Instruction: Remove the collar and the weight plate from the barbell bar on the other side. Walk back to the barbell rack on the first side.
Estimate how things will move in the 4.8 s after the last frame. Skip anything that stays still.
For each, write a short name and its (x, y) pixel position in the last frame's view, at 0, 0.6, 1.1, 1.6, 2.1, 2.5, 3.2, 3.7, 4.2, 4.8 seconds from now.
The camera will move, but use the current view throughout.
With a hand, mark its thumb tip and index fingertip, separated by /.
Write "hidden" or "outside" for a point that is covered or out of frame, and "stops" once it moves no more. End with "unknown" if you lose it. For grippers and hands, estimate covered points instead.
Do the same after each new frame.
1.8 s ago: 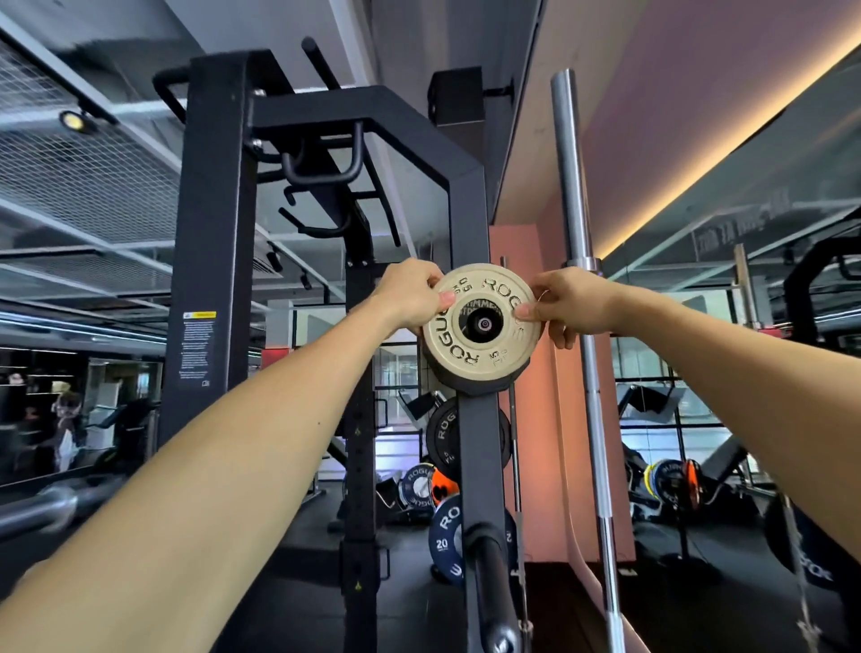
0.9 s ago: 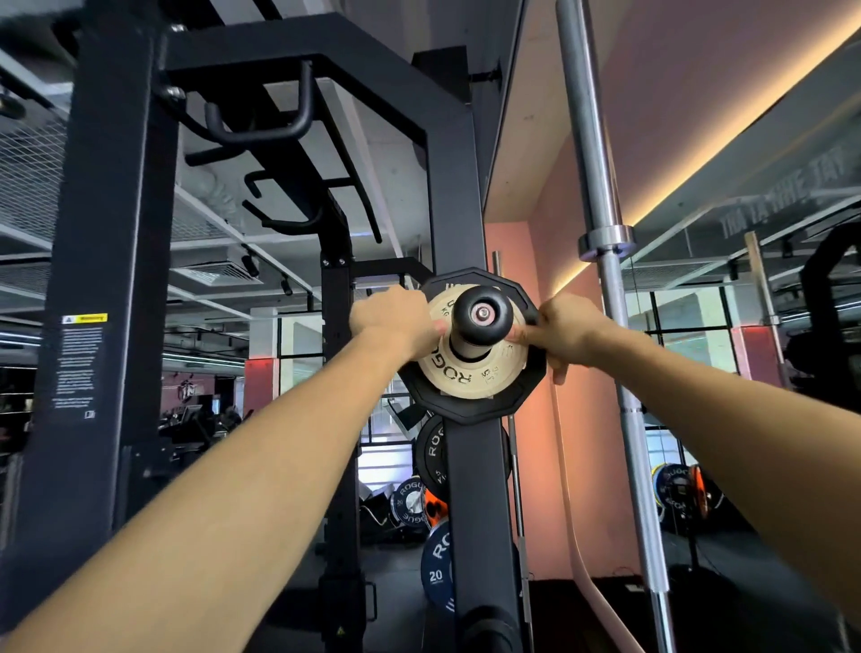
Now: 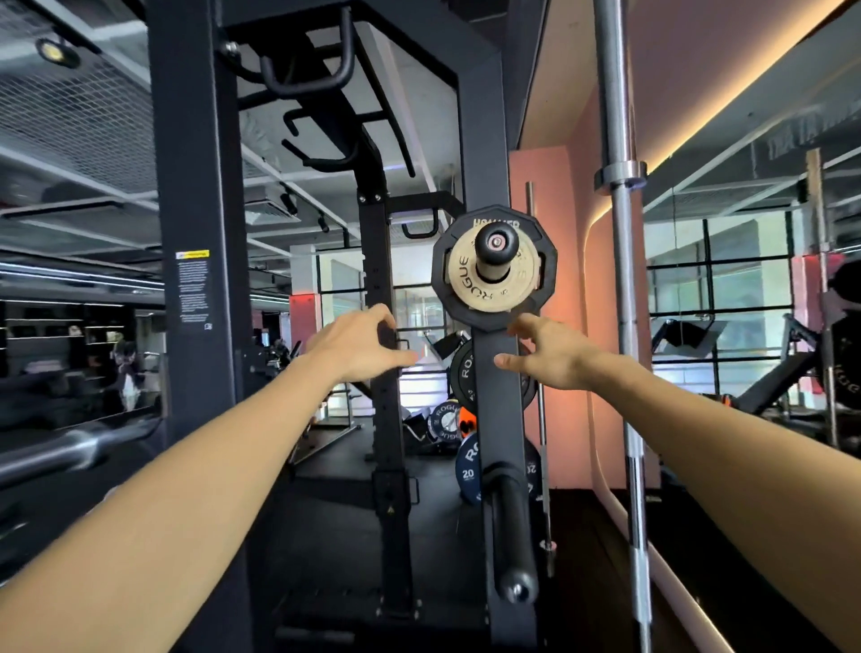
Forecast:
left hand: (420, 353)/(395, 327) outside unknown
right hand: (495, 357)/(509, 329) outside outside unknown

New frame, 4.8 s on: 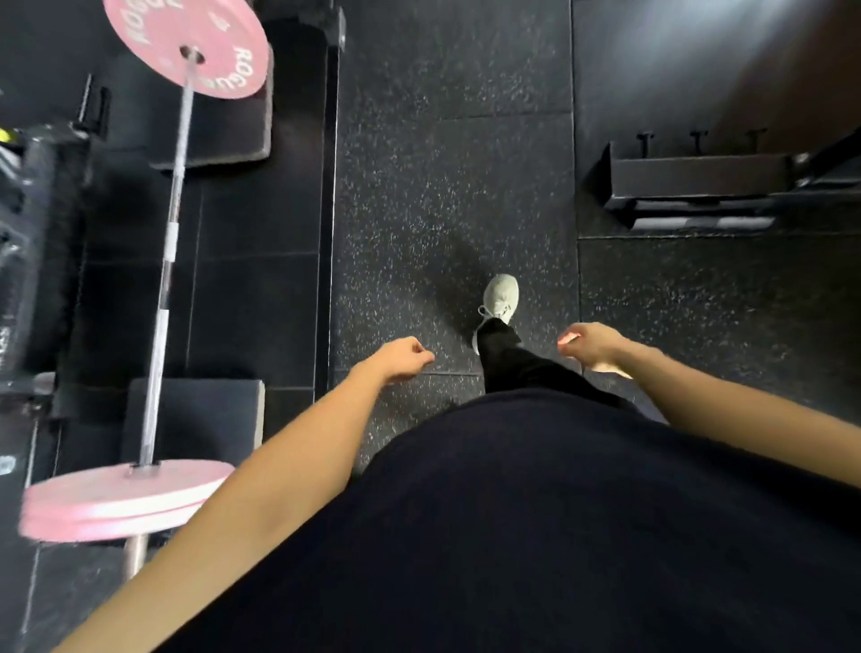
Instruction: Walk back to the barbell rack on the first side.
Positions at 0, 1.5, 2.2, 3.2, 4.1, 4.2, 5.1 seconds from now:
left hand: (433, 356)/(423, 359) outside outside outside outside outside outside
right hand: (557, 349)/(557, 348) outside outside outside outside outside outside

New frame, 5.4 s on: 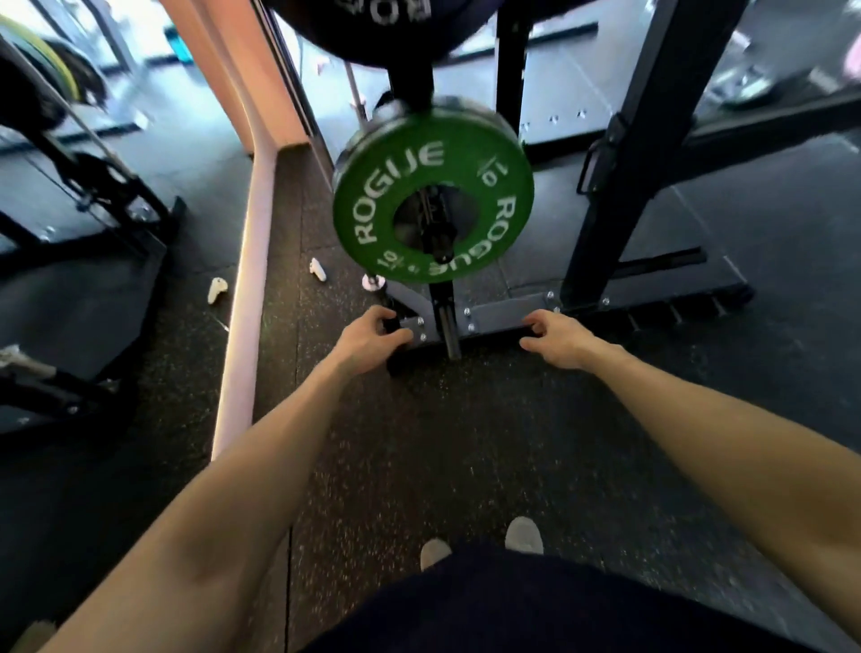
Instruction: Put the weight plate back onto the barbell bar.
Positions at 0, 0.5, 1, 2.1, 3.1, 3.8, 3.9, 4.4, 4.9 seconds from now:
left hand: (411, 331)/(394, 317) (375, 17)/outside outside outside unknown
right hand: (520, 341)/(524, 320) (523, 52)/(530, 8) outside outside unknown

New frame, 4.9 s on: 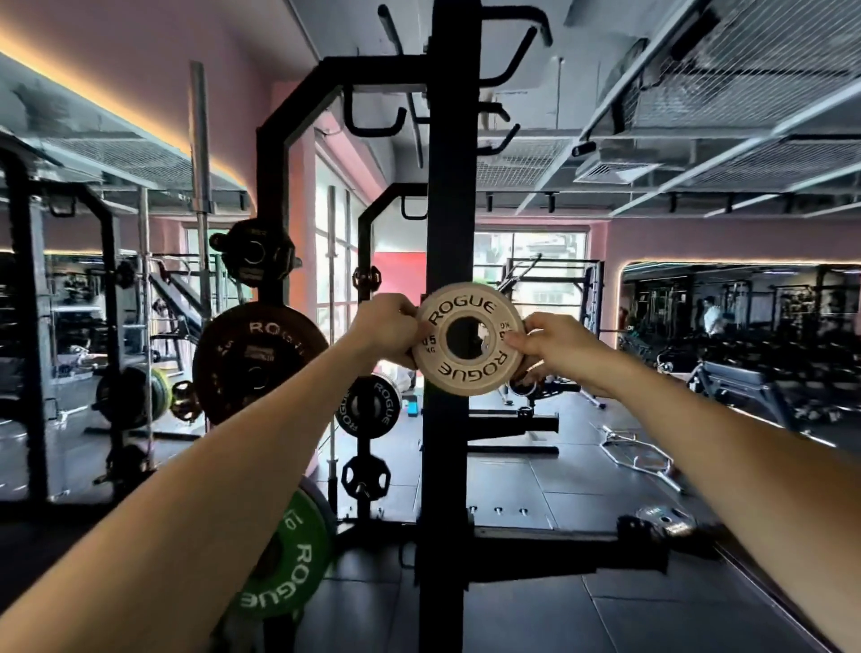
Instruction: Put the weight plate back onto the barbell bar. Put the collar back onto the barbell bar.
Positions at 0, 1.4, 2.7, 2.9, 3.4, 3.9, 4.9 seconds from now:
small cream Rogue weight plate: (467, 338) (519, 379) (495, 345) stops
left hand: (425, 330)/(421, 325) (485, 372)/(488, 368) (470, 347)/(474, 344) (471, 346)/(474, 344) (507, 375)/(497, 374) (613, 393)/(597, 386) (635, 530)/(630, 523)
right hand: (507, 339)/(511, 344) (543, 377)/(546, 380) (509, 346)/(512, 348) (510, 346)/(512, 347) (541, 370)/(547, 359) (646, 404)/(653, 391) (654, 527)/(652, 522)

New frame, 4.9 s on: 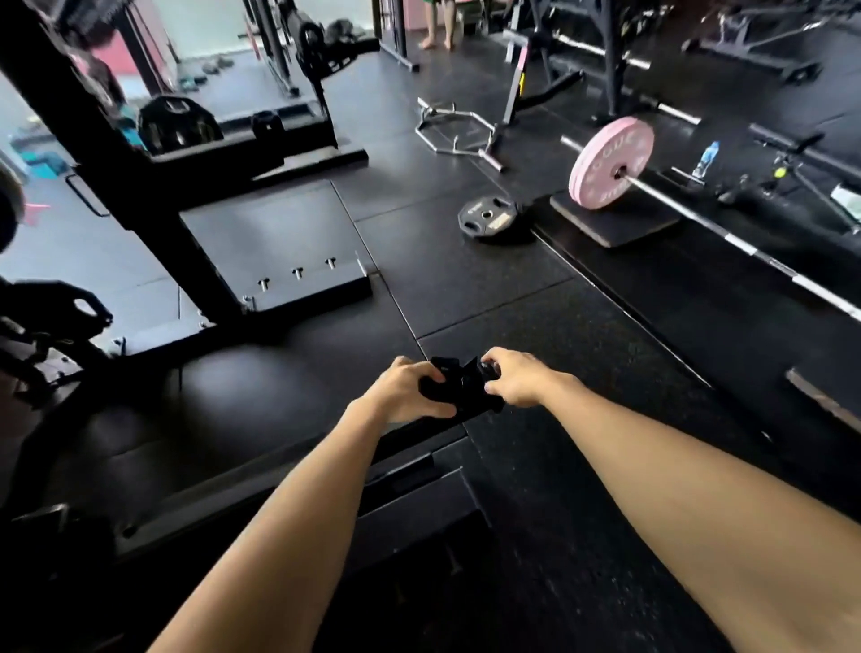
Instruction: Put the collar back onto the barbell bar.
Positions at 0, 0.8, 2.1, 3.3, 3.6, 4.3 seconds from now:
black barbell collar: (457, 384) (447, 356) hidden hidden hidden hidden
left hand: (452, 413)/(442, 383) (436, 367)/(427, 370) unknown
right hand: (487, 384)/(482, 361) (496, 345)/(486, 337) unknown

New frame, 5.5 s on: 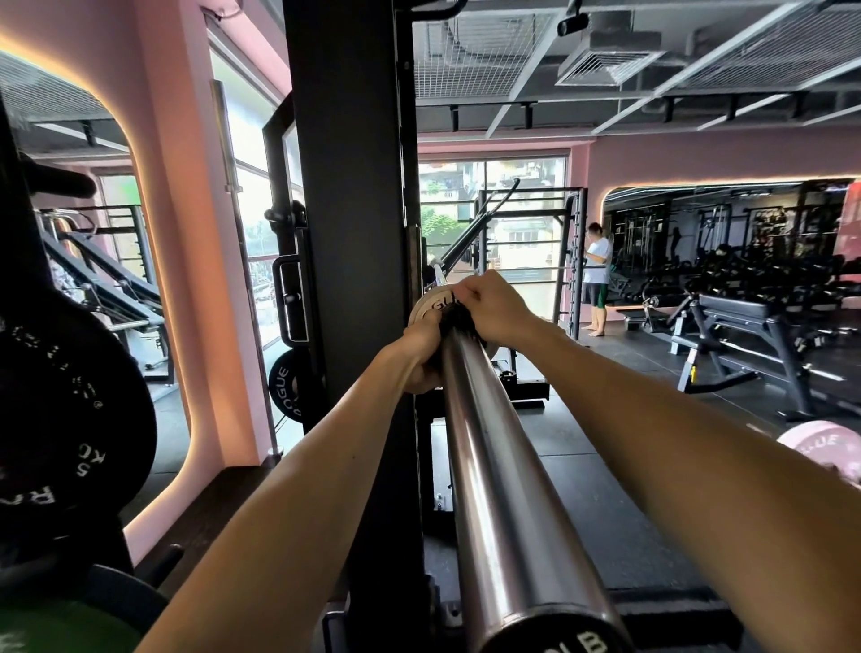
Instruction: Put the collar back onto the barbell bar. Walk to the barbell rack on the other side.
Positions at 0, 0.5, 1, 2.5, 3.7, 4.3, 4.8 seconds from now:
left hand: (440, 313)/(461, 345) (466, 299)/(489, 311) (468, 294)/(454, 330) unknown
right hand: (461, 289)/(457, 310) (468, 311)/(483, 334) (475, 325)/(480, 340) unknown

